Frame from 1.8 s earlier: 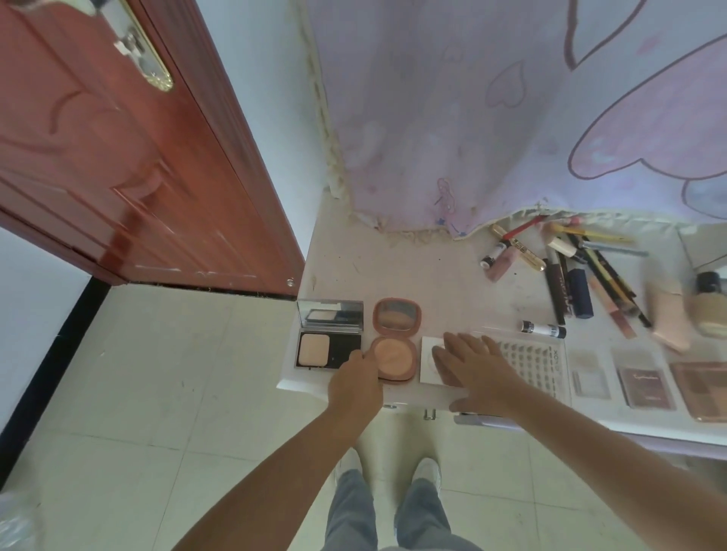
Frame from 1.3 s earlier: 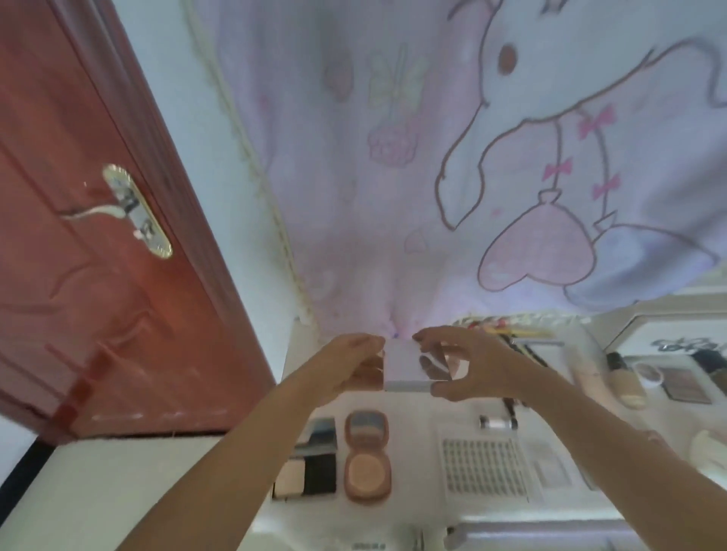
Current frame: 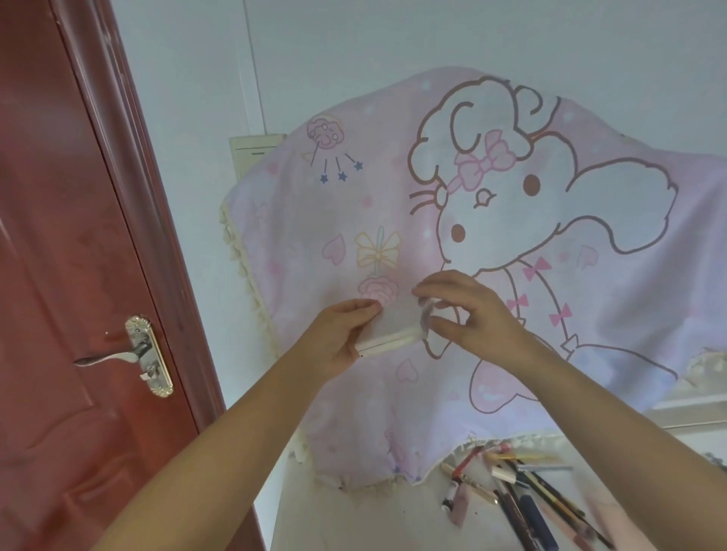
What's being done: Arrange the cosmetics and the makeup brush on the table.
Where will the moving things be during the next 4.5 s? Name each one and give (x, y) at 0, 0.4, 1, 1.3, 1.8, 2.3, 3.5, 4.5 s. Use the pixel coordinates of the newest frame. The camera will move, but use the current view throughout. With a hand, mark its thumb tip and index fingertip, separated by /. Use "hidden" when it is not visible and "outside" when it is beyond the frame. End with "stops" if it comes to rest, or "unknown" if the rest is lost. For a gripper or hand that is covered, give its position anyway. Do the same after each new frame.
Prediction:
silver square mirrored compact: (392, 327) (407, 325) (394, 456) (397, 492) outside outside outside outside
left hand: (379, 308)/(385, 307) (394, 332)/(392, 319) (399, 467)/(384, 423) (396, 509)/(386, 470) outside outside outside outside
right hand: (424, 317)/(405, 284) (424, 336)/(422, 326) (406, 484)/(393, 448) (407, 527)/(398, 501) (422, 546)/outside outside outside (491, 489)/(501, 491)

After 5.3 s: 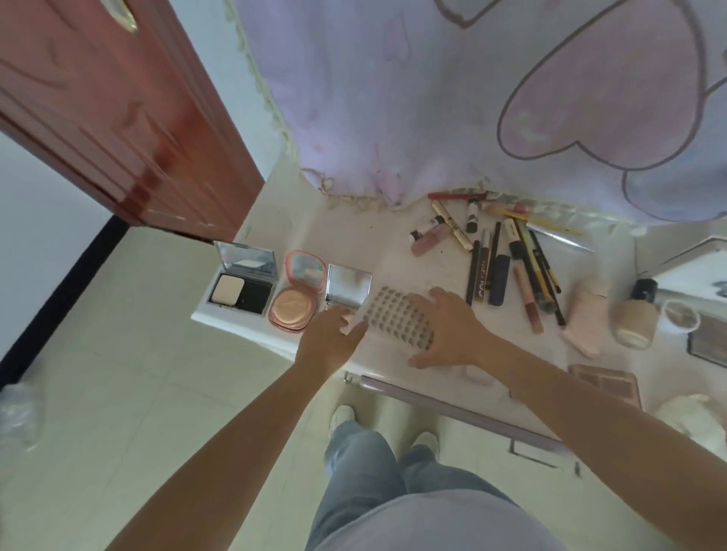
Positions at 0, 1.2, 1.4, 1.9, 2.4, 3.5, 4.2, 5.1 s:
clear false eyelash case: (399, 318) (401, 343) (410, 357) (407, 358) (416, 360) stops
small clear case of white powder: (478, 371) (478, 371) (478, 371) (478, 371) (476, 368) (509, 184) (497, 174) (465, 331)
left hand: (363, 321)/(349, 308) (354, 346)/(369, 320) (367, 372)/(364, 341) (368, 372)/(359, 345) (380, 352)/(380, 337) (479, 181)/(493, 177) (469, 207)/(481, 152) (446, 343)/(451, 318)
right hand: (404, 364)/(405, 292) (451, 282)/(446, 295) (440, 279)/(450, 296) (422, 253)/(434, 276) (476, 381)/(476, 347) (520, 176)/(535, 149) (477, 199)/(486, 174) (500, 304)/(487, 314)

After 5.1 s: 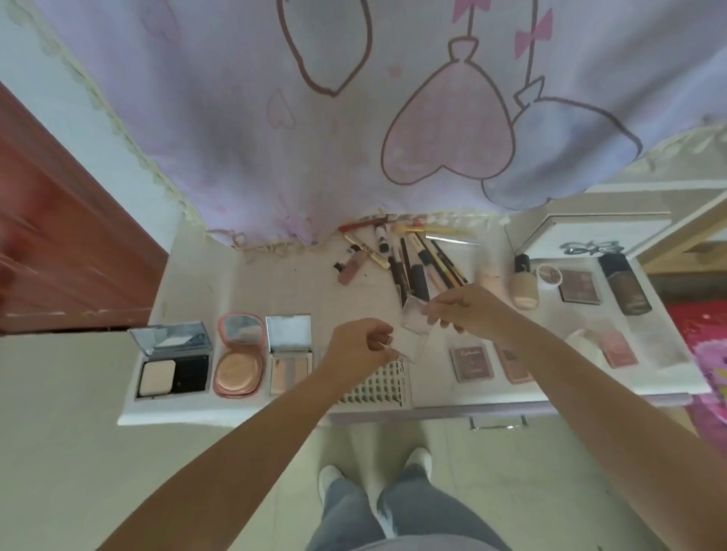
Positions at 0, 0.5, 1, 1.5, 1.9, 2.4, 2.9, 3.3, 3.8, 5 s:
small clear case of white powder: (407, 339) (435, 379) (430, 377) (434, 375) stops
small reddish four-colour eyeshadow palette: (470, 362) (470, 362) (470, 362) (477, 331) (543, 208) (539, 225) (520, 235) (508, 266) (481, 372) (478, 371)
beige and brown contour palette: (513, 366) (513, 366) (513, 366) (513, 366) (513, 366) (513, 366) (513, 366) (513, 366) (513, 366) (517, 349)
left hand: (393, 353)/(390, 330) (425, 389)/(417, 387) (418, 397)/(412, 387) (460, 357)/(436, 330) (518, 242)/(534, 189) (512, 258)/(528, 207) (497, 269)/(517, 221) (476, 299)/(476, 237) (483, 385)/(462, 368) (487, 370)/(472, 347)
right hand: (426, 306)/(419, 317) (436, 344)/(433, 350) (447, 344)/(433, 324) (485, 348)/(476, 329) (548, 237)/(538, 207) (551, 249)/(532, 222) (530, 260)/(512, 235) (534, 220)/(540, 238) (480, 319)/(485, 336) (529, 378)/(497, 325)

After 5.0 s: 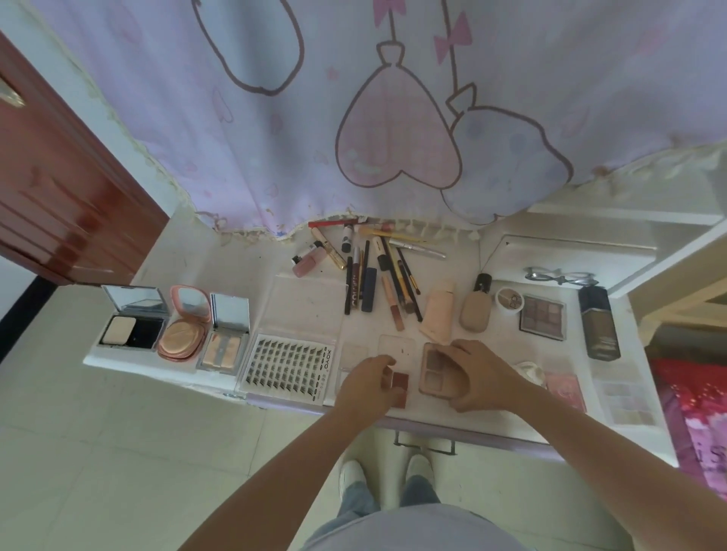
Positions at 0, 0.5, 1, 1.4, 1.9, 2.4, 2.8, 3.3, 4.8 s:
beige and brown contour palette: (445, 371) (434, 265) (432, 289) (430, 350) (455, 409) (455, 407) (452, 397) stops
white rounded bottle with ring cap: (529, 373) (529, 373) (529, 373) (529, 373) (529, 373) (529, 373) (529, 373) (529, 373) (596, 326)
left hand: (398, 385)/(394, 359) (400, 302)/(421, 234) (390, 315)/(405, 238) (395, 368)/(410, 328) (428, 431)/(415, 406) (423, 425)/(413, 416) (420, 416)/(412, 413) (418, 414)/(406, 406) (570, 358)/(569, 323)
right hand: (446, 403)/(431, 343) (419, 302)/(407, 235) (435, 288)/(417, 243) (470, 279)/(452, 307) (465, 336)/(463, 358) (452, 329)/(450, 351) (450, 320)/(472, 342) (480, 323)/(473, 328) (629, 278)/(586, 284)

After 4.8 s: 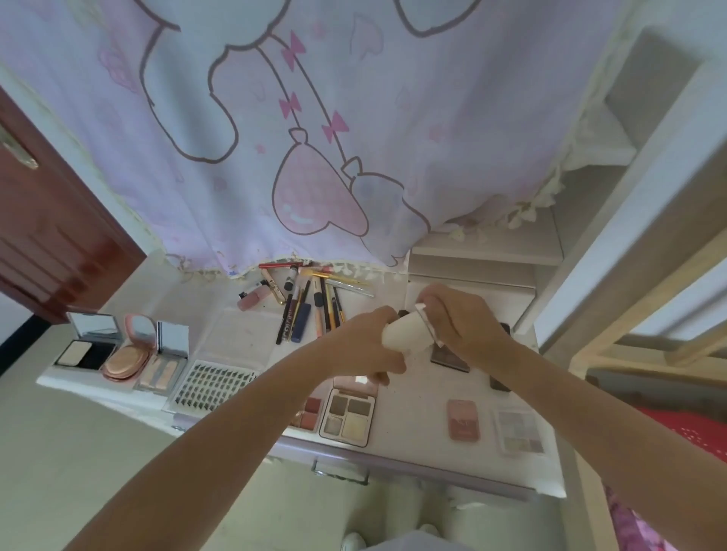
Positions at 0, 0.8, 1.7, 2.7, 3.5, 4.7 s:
white rounded bottle with ring cap: (409, 334) (401, 343) (408, 418) stops
pink blush compact: (462, 420) (462, 420) (462, 420) (462, 420) (480, 346) (513, 401)
left hand: (404, 365)/(407, 337) (404, 345)/(397, 339) (406, 430)/(395, 418) (408, 445)/(375, 443) (452, 348)/(458, 335) (451, 432)/(450, 395)
right hand: (420, 294)/(417, 304) (437, 336)/(423, 319) (427, 396)/(414, 386) (456, 412)/(434, 388) (477, 375)/(448, 338) (476, 376)/(466, 383)

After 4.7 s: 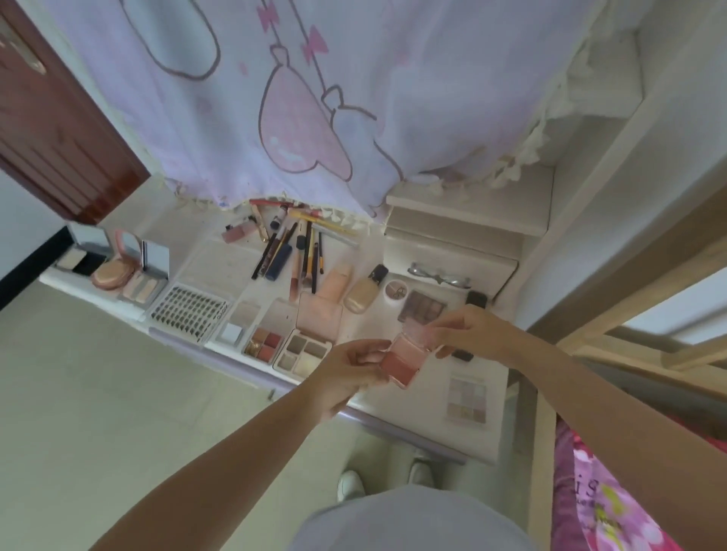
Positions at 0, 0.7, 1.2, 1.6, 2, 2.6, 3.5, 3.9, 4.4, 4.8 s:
pink blush compact: (403, 359) (392, 396) stops
clear nine-colour eyeshadow palette: (467, 400) (467, 400) (467, 397) (459, 387) (447, 301) (430, 309) (450, 425) stops
left hand: (382, 384)/(393, 350) (378, 417)/(375, 406) (389, 431)/(392, 431) (440, 411)/(424, 370) (445, 337)/(445, 286) (410, 332)/(426, 284) (434, 438)/(427, 410) (428, 426)/(418, 407) (420, 408)/(410, 391) (466, 360)/(440, 317)
right hand: (417, 335)/(408, 340) (407, 351)/(400, 360) (467, 430)/(463, 385) (452, 411)/(451, 373) (446, 326)/(441, 289) (441, 302)/(440, 287) (477, 355)/(475, 391) (480, 336)/(494, 368) (455, 310)/(471, 313) (474, 313)/(482, 299)

